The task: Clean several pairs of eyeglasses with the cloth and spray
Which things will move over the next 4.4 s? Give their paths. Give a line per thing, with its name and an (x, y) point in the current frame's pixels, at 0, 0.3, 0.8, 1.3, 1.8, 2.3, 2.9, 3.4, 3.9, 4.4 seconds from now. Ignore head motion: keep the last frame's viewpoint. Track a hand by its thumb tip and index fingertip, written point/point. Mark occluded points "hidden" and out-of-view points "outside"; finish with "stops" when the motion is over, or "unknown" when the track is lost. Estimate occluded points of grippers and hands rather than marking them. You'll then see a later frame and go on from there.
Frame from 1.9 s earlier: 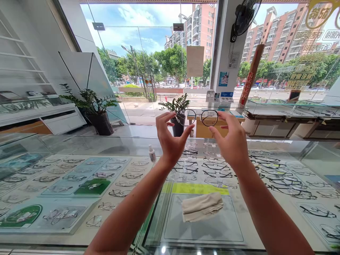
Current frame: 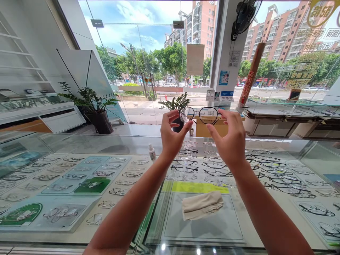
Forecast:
black round-framed eyeglasses: (197, 115) (197, 116) (197, 115) (195, 115) (199, 117) (201, 118) (208, 130) (207, 134) (207, 134) (203, 127)
left hand: (193, 123)/(178, 112) (193, 124)/(174, 113) (192, 125)/(173, 113) (191, 122)/(176, 114) (194, 124)/(177, 113) (197, 125)/(181, 114) (204, 134)/(197, 115) (204, 137)/(200, 117) (204, 135)/(199, 113) (209, 131)/(207, 137)
right hand: (210, 124)/(216, 111) (211, 125)/(214, 110) (211, 124)/(215, 108) (213, 122)/(215, 111) (220, 116)/(219, 115) (223, 116)/(220, 112) (212, 129)/(211, 130) (210, 133)/(210, 135) (209, 132)/(209, 134) (206, 130)/(206, 131)

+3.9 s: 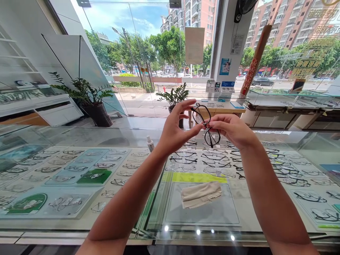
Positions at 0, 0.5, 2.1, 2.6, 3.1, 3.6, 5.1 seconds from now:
black round-framed eyeglasses: (206, 125) (201, 118) hidden hidden hidden hidden hidden
left hand: (202, 126)/(197, 102) (208, 122)/(205, 129) unknown
right hand: (208, 123)/(208, 125) (205, 121)/(205, 122) (286, 94)/(296, 125) (283, 93)/(288, 119) (259, 118)/(265, 141) (199, 144)/(203, 150) (220, 139)/(221, 132)

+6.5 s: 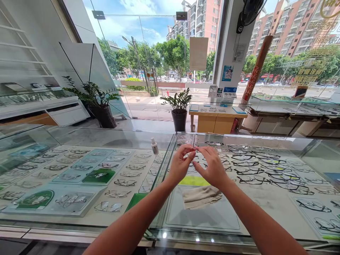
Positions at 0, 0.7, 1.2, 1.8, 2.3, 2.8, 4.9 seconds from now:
clear-framed eyeglasses: (195, 147) (201, 147) (208, 142) (207, 143) (203, 149) (195, 154) (213, 141)
small spray bottle: (155, 147) (155, 147) (155, 147) (175, 146) (179, 152) (187, 153) hidden
left hand: (195, 152)/(193, 150) (191, 149)/(187, 145) (160, 141)/(146, 136) (173, 136)/(176, 147) (176, 138)/(182, 157) (188, 144)/(189, 155) unknown
right hand: (196, 160)/(195, 149) (199, 155)/(197, 153) (206, 150)/(202, 147) (204, 149)/(200, 150) (202, 150)/(196, 154) (196, 155)/(190, 160) (215, 141)/(207, 143)

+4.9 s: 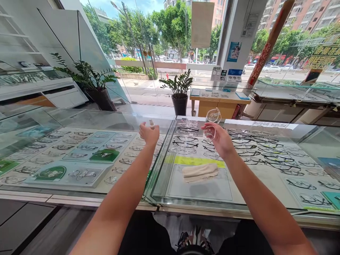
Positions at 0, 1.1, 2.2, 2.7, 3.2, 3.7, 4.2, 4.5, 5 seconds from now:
clear-framed eyeglasses: (212, 123) (218, 120) (201, 126) (196, 135) (195, 138) stops
beige cleaning cloth: (200, 172) (206, 172) (188, 134) (191, 131) (189, 132) (193, 130) (193, 129) (191, 131) (191, 132)
right hand: (214, 123)/(206, 125) (220, 119)/(212, 121) (204, 129)/(196, 133) (196, 134)/(190, 138) (193, 138)/(186, 142) (193, 139)/(187, 141) (195, 137)/(187, 142) (193, 139)/(186, 144) (192, 139)/(186, 146)

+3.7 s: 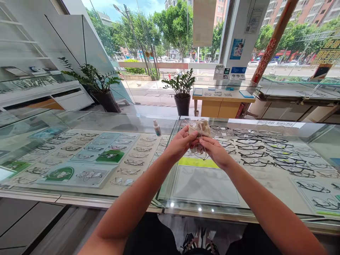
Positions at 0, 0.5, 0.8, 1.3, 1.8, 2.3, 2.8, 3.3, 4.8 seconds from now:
clear-framed eyeglasses: (201, 140) (201, 140) (201, 141) (199, 142) (201, 140) (199, 145) (201, 142) (204, 140) (209, 126)
beige cleaning cloth: (199, 131) (199, 131) (197, 133) (197, 133) (196, 132) (194, 139) (195, 134) (197, 134) (198, 141)
left hand: (200, 132)/(198, 131) (198, 132)/(198, 134) (200, 134)/(197, 135) (192, 126)/(194, 135) (201, 138)/(198, 132) (195, 128)/(193, 137) (201, 136)/(198, 134) (200, 137)/(200, 132) (195, 127)/(198, 136)
right hand: (199, 140)/(192, 142) (201, 139)/(193, 144) (198, 141)/(192, 146) (198, 141)/(191, 147) (200, 141)/(196, 146) (197, 143)/(192, 150) (200, 142)/(196, 148) (204, 139)/(200, 147) (215, 129)/(210, 133)

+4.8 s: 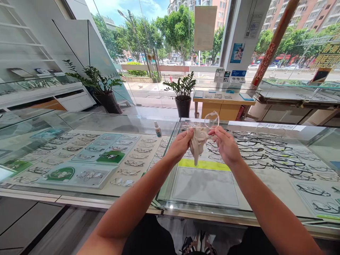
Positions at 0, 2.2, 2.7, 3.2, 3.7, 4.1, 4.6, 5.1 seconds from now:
clear-framed eyeglasses: (208, 127) (204, 131) (206, 132) (203, 132) (204, 131) (207, 131) (206, 132) (203, 133)
beige cleaning cloth: (198, 142) (198, 149) (201, 149) (198, 150) (198, 149) (201, 148) (200, 150) (199, 152)
left hand: (195, 129)/(198, 137) (206, 139)/(205, 139) (207, 146)/(208, 144) (203, 136)/(206, 139) (206, 139)/(207, 139) (207, 145)/(210, 138) (204, 139)/(208, 140) (202, 136)/(205, 141)
right hand: (214, 130)/(209, 134) (205, 136)/(196, 136) (209, 133)/(202, 133) (204, 135)/(197, 135) (204, 135)/(197, 134) (208, 133)/(200, 133) (207, 134)/(200, 134) (204, 136)/(198, 136)

